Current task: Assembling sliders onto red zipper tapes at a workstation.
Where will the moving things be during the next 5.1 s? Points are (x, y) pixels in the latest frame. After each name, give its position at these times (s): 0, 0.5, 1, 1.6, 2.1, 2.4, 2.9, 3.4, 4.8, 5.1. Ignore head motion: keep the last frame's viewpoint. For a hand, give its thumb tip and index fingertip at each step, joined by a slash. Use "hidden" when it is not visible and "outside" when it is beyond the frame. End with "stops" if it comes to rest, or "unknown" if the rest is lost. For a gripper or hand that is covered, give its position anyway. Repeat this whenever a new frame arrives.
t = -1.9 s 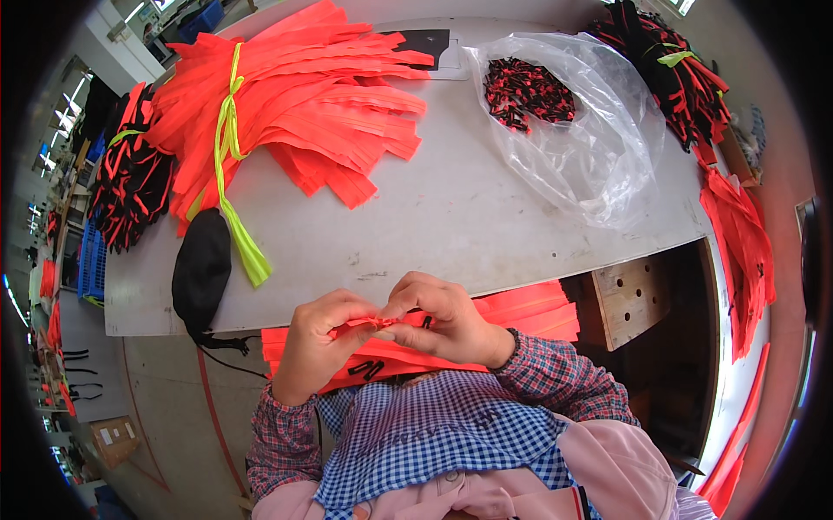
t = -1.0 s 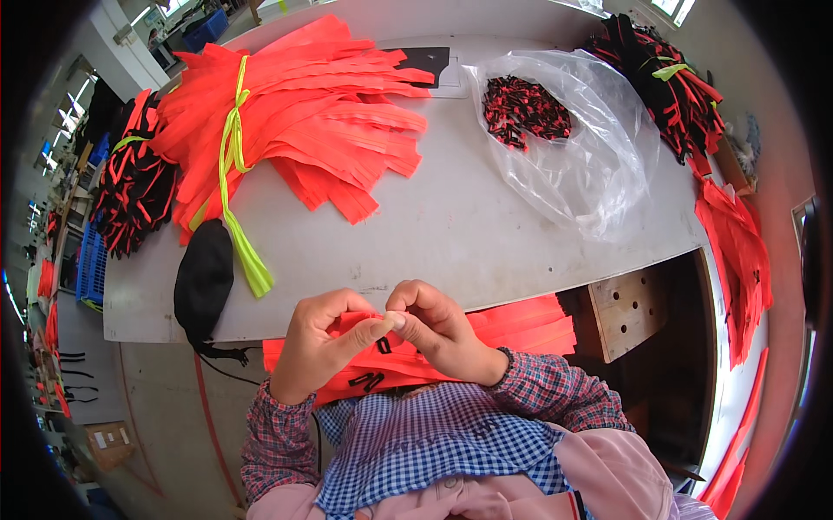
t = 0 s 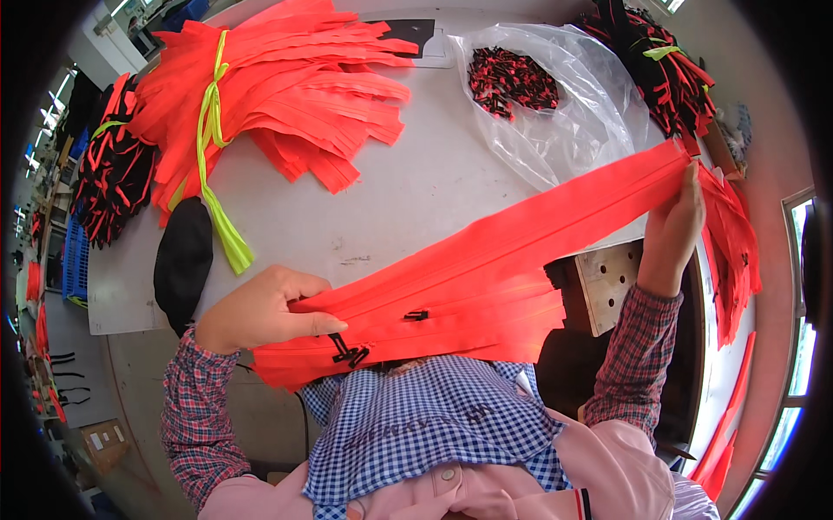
red zipper tape: (479, 255) (445, 318) hidden hidden hidden hidden hidden hidden hidden hidden
red zipper tape: hidden hidden hidden hidden hidden hidden hidden hidden (280, 255) (264, 265)
handful of black and red sliders: hidden hidden (504, 76) (479, 79) (430, 145) (431, 147) (431, 151) stops
left hand: (343, 330)/(323, 319) (372, 319)/(369, 296) (354, 295)/(354, 280) (359, 301)/(358, 288) (367, 315)/(364, 303) (371, 316)/(370, 302) (375, 278)/(376, 264) (310, 151)/(311, 134) (365, 317)/(365, 302) (379, 331)/(372, 331)
right hand: (692, 166)/(677, 159) (532, 132)/(539, 124) (487, 73)/(512, 55) (473, 82)/(481, 74) (429, 172)/(434, 135) (426, 205)/(428, 162) (436, 179)/(441, 155) (475, 201)/(476, 182) (393, 310)/(376, 302) (417, 339)/(399, 323)

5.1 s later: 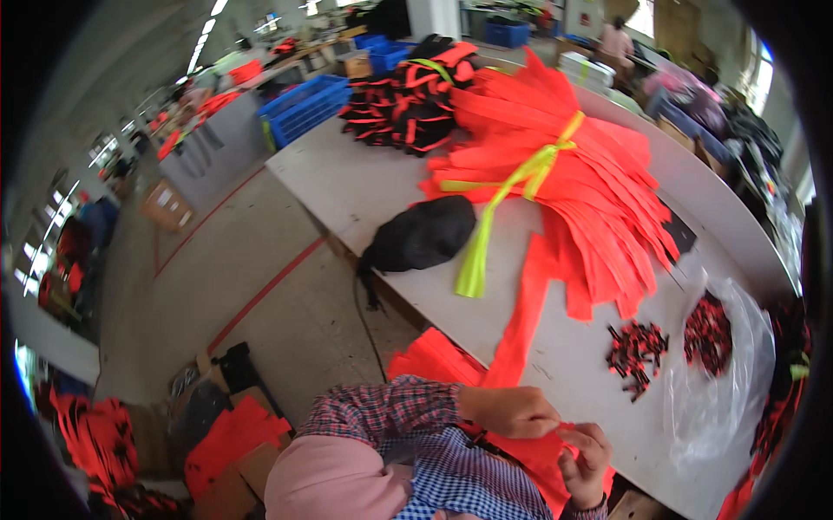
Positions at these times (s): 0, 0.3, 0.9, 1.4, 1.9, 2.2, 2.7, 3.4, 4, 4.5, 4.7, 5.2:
red zipper tape: (521, 325) (505, 338) (530, 299) (515, 335) (518, 334) (538, 330) (549, 345) (551, 325) (512, 327) (514, 332) stops
zipper slider with black pull tab: hidden hidden hidden hidden hidden hidden hidden (616, 344) (613, 387) (591, 399) (590, 401) hidden
left hand: (549, 432)/(538, 427) (549, 419)/(572, 392) (545, 351)/(562, 344) (585, 415)/(584, 409) (566, 424)/(583, 412) (568, 406)/(570, 400) (566, 413)/(571, 407) (557, 390)/(565, 382) (566, 385)/(574, 376) (578, 402)/(588, 389) (578, 401)/(586, 388) (582, 394)/(586, 384)
right hand: (558, 455)/(560, 437) (608, 416)/(603, 411) (621, 426)/(623, 419) (590, 414)/(589, 409) (587, 412)/(581, 420) (569, 412)/(567, 415) (565, 407)/(558, 413) (612, 347)/(612, 350) (632, 360)/(623, 363) (598, 393)/(595, 387) (596, 392)/(594, 387) (610, 388)/(601, 380)

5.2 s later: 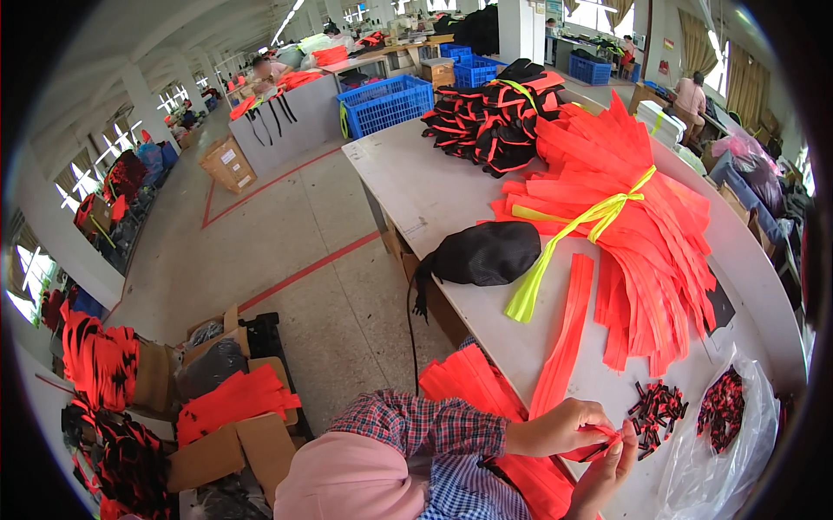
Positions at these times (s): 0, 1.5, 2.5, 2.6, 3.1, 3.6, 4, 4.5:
red zipper tape: (556, 373) (595, 383) (596, 392) (596, 392) (596, 393) (595, 388) (603, 397) (649, 446)
zipper slider with black pull tab: hidden (593, 459) (557, 456) (557, 457) (556, 462) (577, 472) (569, 465) hidden
left hand: (603, 441)/(609, 433) (584, 445)/(598, 436) (558, 466)/(578, 461) (559, 465)/(578, 461) (565, 465)/(577, 460) (575, 463)/(577, 456) (579, 457)/(579, 450) (527, 362)/(534, 351)
right hand: (628, 442)/(622, 433) (583, 454)/(587, 447) (564, 472)/(578, 465) (564, 473)/(578, 466) (562, 474)/(579, 468) (581, 463)/(583, 461) (610, 442)/(605, 444) unknown

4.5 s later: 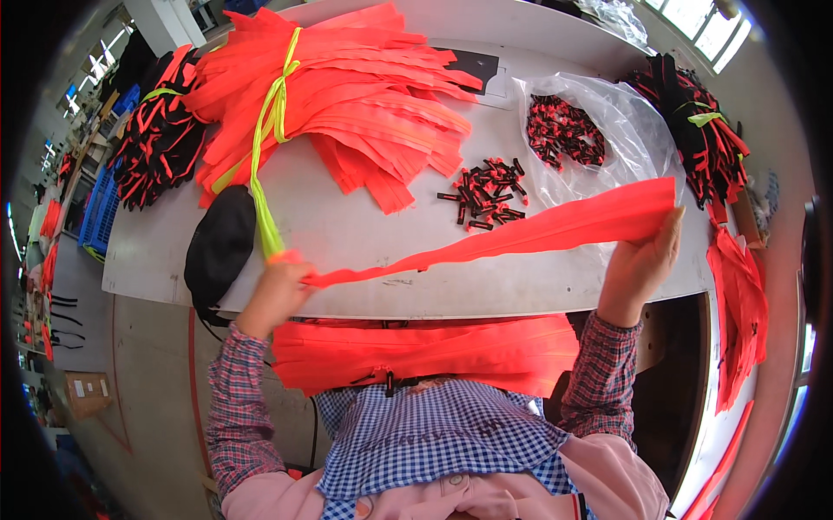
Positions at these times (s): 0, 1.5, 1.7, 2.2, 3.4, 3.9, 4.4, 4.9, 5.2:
red zipper tape: (488, 243) (428, 351) (430, 351) (414, 333) (438, 351) (434, 348) (438, 352) (439, 354) (431, 363)
zipper slider with black pull tab: hidden hidden hidden (475, 220) (447, 321) (426, 313) (417, 325) (412, 330) (405, 342)
left hand: (316, 290)/(312, 276) (415, 323)/(420, 313) (413, 322)/(422, 310) (379, 302)/(377, 288) (423, 323)/(424, 306) (419, 311)/(424, 286) (416, 316)/(423, 284) (416, 324)/(421, 289) (391, 328)/(411, 306)
right hand: (681, 213)/(663, 200) (416, 316)/(410, 320) (431, 286)/(420, 298) (471, 230)/(471, 223) (454, 315)/(438, 299) (441, 309)/(430, 298) (437, 314)/(436, 315) (432, 318)/(423, 311) (422, 342)/(421, 318)

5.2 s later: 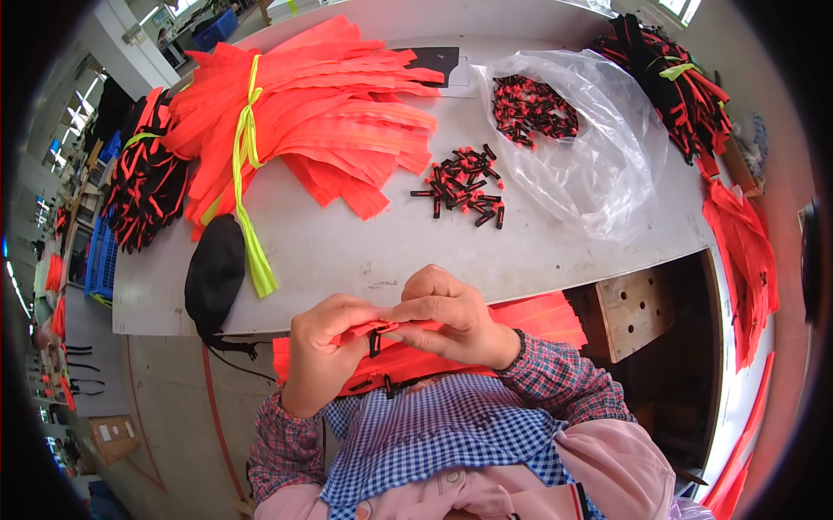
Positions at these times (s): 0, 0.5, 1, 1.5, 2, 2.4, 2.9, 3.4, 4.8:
red zipper tape: (404, 359) (403, 355) (402, 357) (371, 352) (412, 208) (420, 277) (425, 343) (440, 339) (440, 339)
zipper slider with black pull tab: hidden hidden hidden hidden hidden (286, 348) (337, 368) (377, 382) (377, 382)
zipper slider with black pull tab: (375, 341) (377, 341) (378, 348) (356, 321) (351, 294) (325, 314) (421, 363) stops
left hand: (368, 329)/(382, 306) (375, 336)/(386, 320) (384, 333)/(387, 320) (388, 326)/(375, 311) (363, 308)/(362, 295) (309, 329)/(305, 316) (408, 387)/(413, 365) (352, 161)/(354, 144) (409, 310)/(412, 297)
right hand: (397, 340)/(390, 316) (396, 344)/(391, 322) (395, 345)/(394, 330) (394, 312)/(391, 311) (625, 43)/(593, 32) (635, 204)/(620, 215) (516, 308)/(516, 298) (500, 303)/(501, 297) (422, 310)/(420, 305)

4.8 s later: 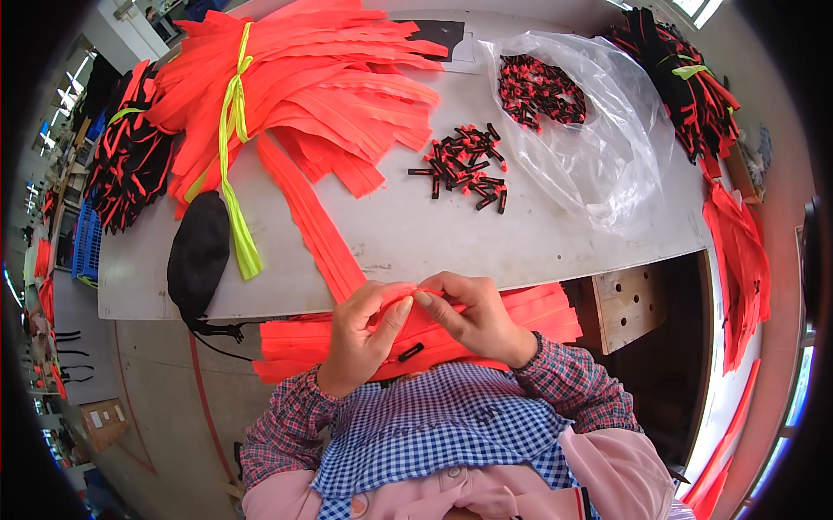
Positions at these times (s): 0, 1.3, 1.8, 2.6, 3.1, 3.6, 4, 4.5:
red zipper tape: (325, 244) (333, 250) (338, 256) (325, 262) (328, 260) (345, 257) (343, 260) (335, 267)
zipper slider with black pull tab: hidden (476, 190) (436, 298) (426, 316) (395, 310) (395, 316) (399, 321) (401, 344)
left hand: (406, 302)/(409, 288) (399, 299)/(397, 286) (413, 297)/(416, 281) (415, 307)/(420, 289) (393, 298)/(398, 261) (399, 302)/(411, 269) (424, 321)/(413, 269) (404, 328)/(414, 309)
right hand: (421, 303)/(418, 296) (474, 196)/(479, 191) (456, 293)/(441, 286) (433, 293)/(421, 283) (426, 303)/(416, 298) (424, 295)/(433, 300) (424, 298)/(416, 292) (423, 341)/(422, 313)

